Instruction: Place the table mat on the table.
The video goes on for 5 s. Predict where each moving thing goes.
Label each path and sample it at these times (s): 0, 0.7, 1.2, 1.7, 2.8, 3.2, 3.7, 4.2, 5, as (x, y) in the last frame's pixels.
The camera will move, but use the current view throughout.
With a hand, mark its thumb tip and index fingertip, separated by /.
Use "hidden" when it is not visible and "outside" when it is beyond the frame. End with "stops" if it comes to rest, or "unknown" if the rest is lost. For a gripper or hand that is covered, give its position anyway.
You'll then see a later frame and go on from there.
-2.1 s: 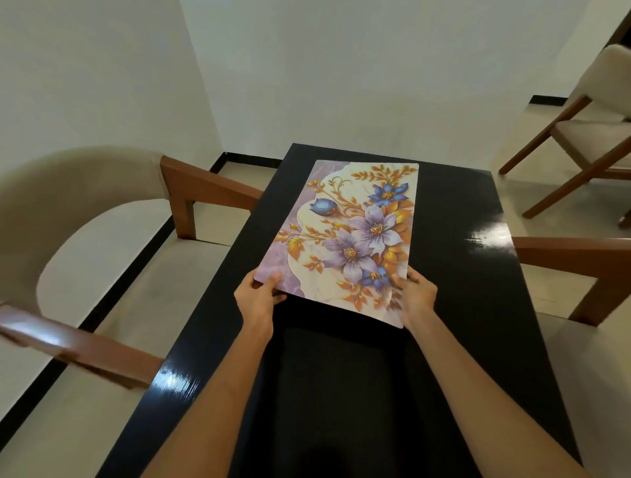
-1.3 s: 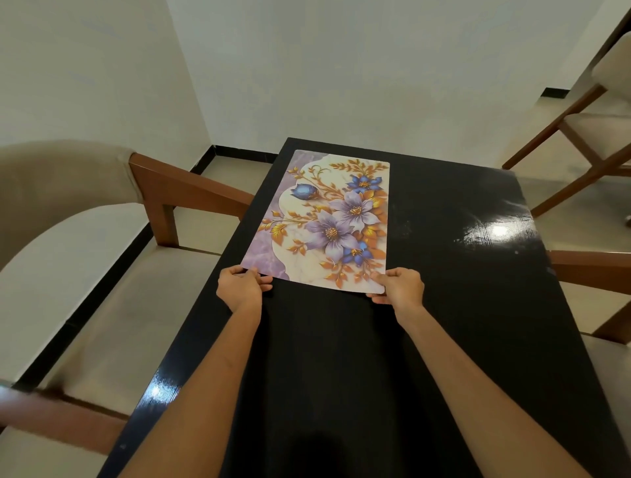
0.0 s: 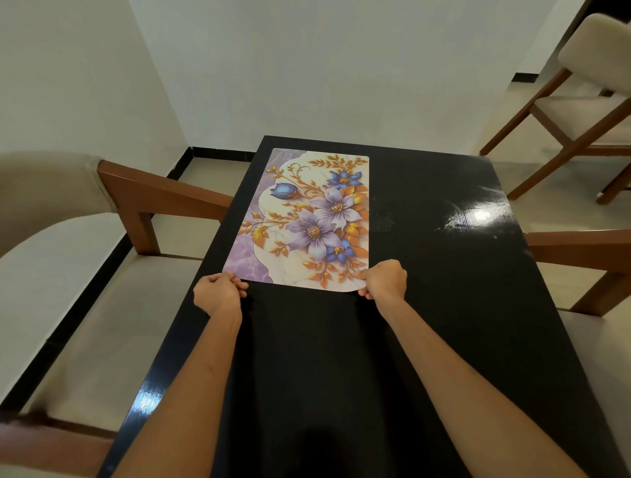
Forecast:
purple floral table mat: (309, 211) (307, 212) (309, 212) (317, 223) stops
left hand: (226, 275)/(226, 273) (226, 275)/(226, 272) (226, 276)/(225, 275) (257, 314)/(254, 324) unknown
right hand: (363, 271)/(373, 270) (366, 272)/(372, 271) (362, 270)/(371, 273) (363, 302)/(362, 324) unknown

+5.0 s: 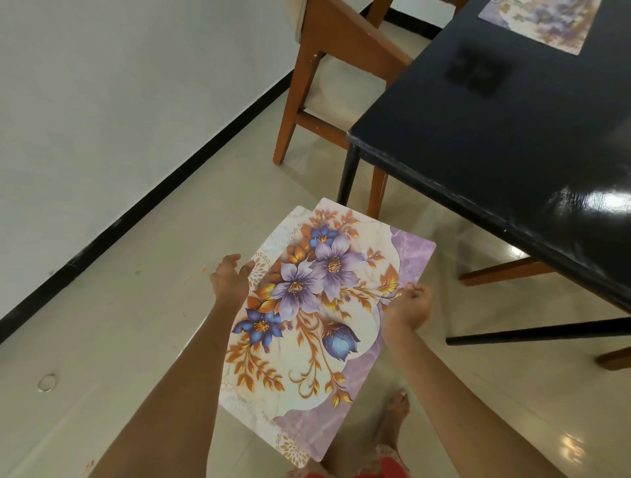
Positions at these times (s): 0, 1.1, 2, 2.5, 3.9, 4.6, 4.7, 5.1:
purple floral table mat: (317, 313) (525, 103) (531, 78) (514, 74) (502, 74) (498, 82) stops
left hand: (249, 261)/(238, 259) (384, 127)/(395, 119) (425, 101)/(414, 107) (409, 92)/(407, 99) (397, 99)/(394, 104) (398, 107)/(399, 110) (398, 106)/(400, 109) (397, 107)/(405, 105)
right hand: (413, 287)/(410, 288) (592, 116)/(587, 118) (549, 136)/(550, 131) (534, 125)/(535, 126) (543, 118)/(548, 124) (541, 124)/(550, 129) stops

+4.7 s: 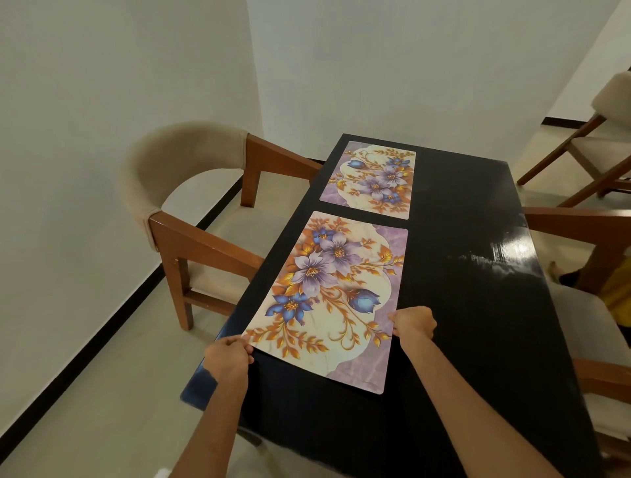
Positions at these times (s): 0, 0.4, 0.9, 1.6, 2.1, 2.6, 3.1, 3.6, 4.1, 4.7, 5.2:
left hand: (241, 336)/(244, 337) (239, 340)/(245, 340) (242, 342)/(246, 343) (244, 341)/(241, 347) (236, 354)/(234, 362) outside outside outside outside outside outside
right hand: (390, 315)/(400, 315) (391, 317)/(402, 318) (389, 317)/(401, 321) (391, 316)/(402, 319) (374, 312)/(376, 318) (259, 436)/(255, 461) outside outside outside outside outside

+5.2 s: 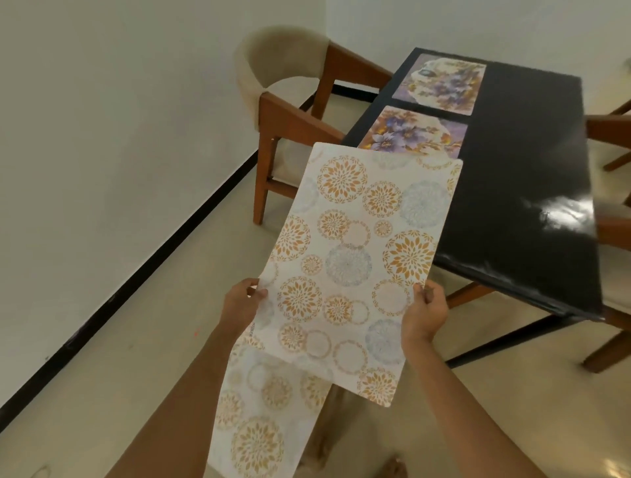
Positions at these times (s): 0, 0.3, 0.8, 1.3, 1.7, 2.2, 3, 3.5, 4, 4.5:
white table mat with circle pattern: (349, 264) (419, 217) (500, 149) (531, 109) (547, 93) (533, 99) (531, 102) (531, 105) stops
left hand: (263, 287)/(262, 283) (334, 231)/(335, 227) (425, 166)/(420, 162) (469, 118)/(465, 116) (487, 106)/(487, 107) (484, 109)/(479, 108) (479, 116)/(473, 113) (479, 118)/(475, 116) stops
right hand: (421, 286)/(417, 284) (499, 233)/(496, 229) (570, 189)/(573, 177) (589, 157)/(598, 142) (592, 129)/(595, 115) (575, 125)/(578, 117) (577, 138)/(581, 135) (578, 141)/(581, 140) (577, 142)/(578, 144) (574, 143)/(577, 146)

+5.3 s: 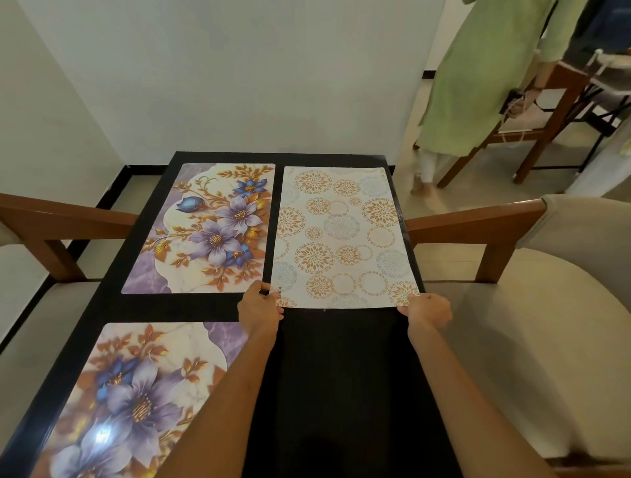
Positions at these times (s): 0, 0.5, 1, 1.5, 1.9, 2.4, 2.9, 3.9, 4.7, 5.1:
left hand: (271, 293)/(271, 288) (273, 289)/(271, 286) (275, 290)/(271, 288) (276, 293)/(266, 292) (246, 340)/(248, 343) outside unknown
right hand: (406, 299)/(415, 299) (405, 295)/(414, 298) (412, 292)/(415, 299) (412, 290)/(415, 294) (387, 322)/(380, 327) outside outside unknown

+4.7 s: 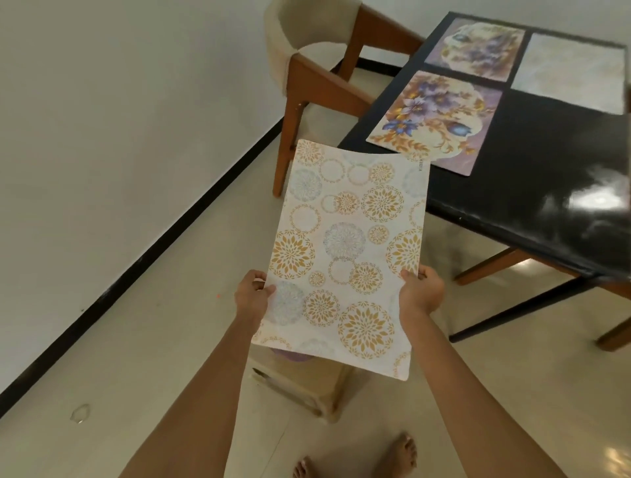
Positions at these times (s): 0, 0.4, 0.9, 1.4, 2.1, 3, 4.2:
white table mat with circle pattern: (344, 248) (462, 199) (574, 154) (570, 149) (568, 148) (569, 146) (576, 141)
left hand: (272, 288)/(267, 281) (373, 221)/(373, 213) (480, 170)/(477, 164) (495, 161)/(494, 156) (496, 159)/(489, 156) (498, 154)/(491, 153) (528, 171)/(533, 146)
right hand: (406, 273)/(406, 270) (526, 233)/(530, 227) outside (630, 207)/(629, 195) (624, 200)/(629, 194) (629, 199)/(625, 194) (560, 176)/(579, 158)

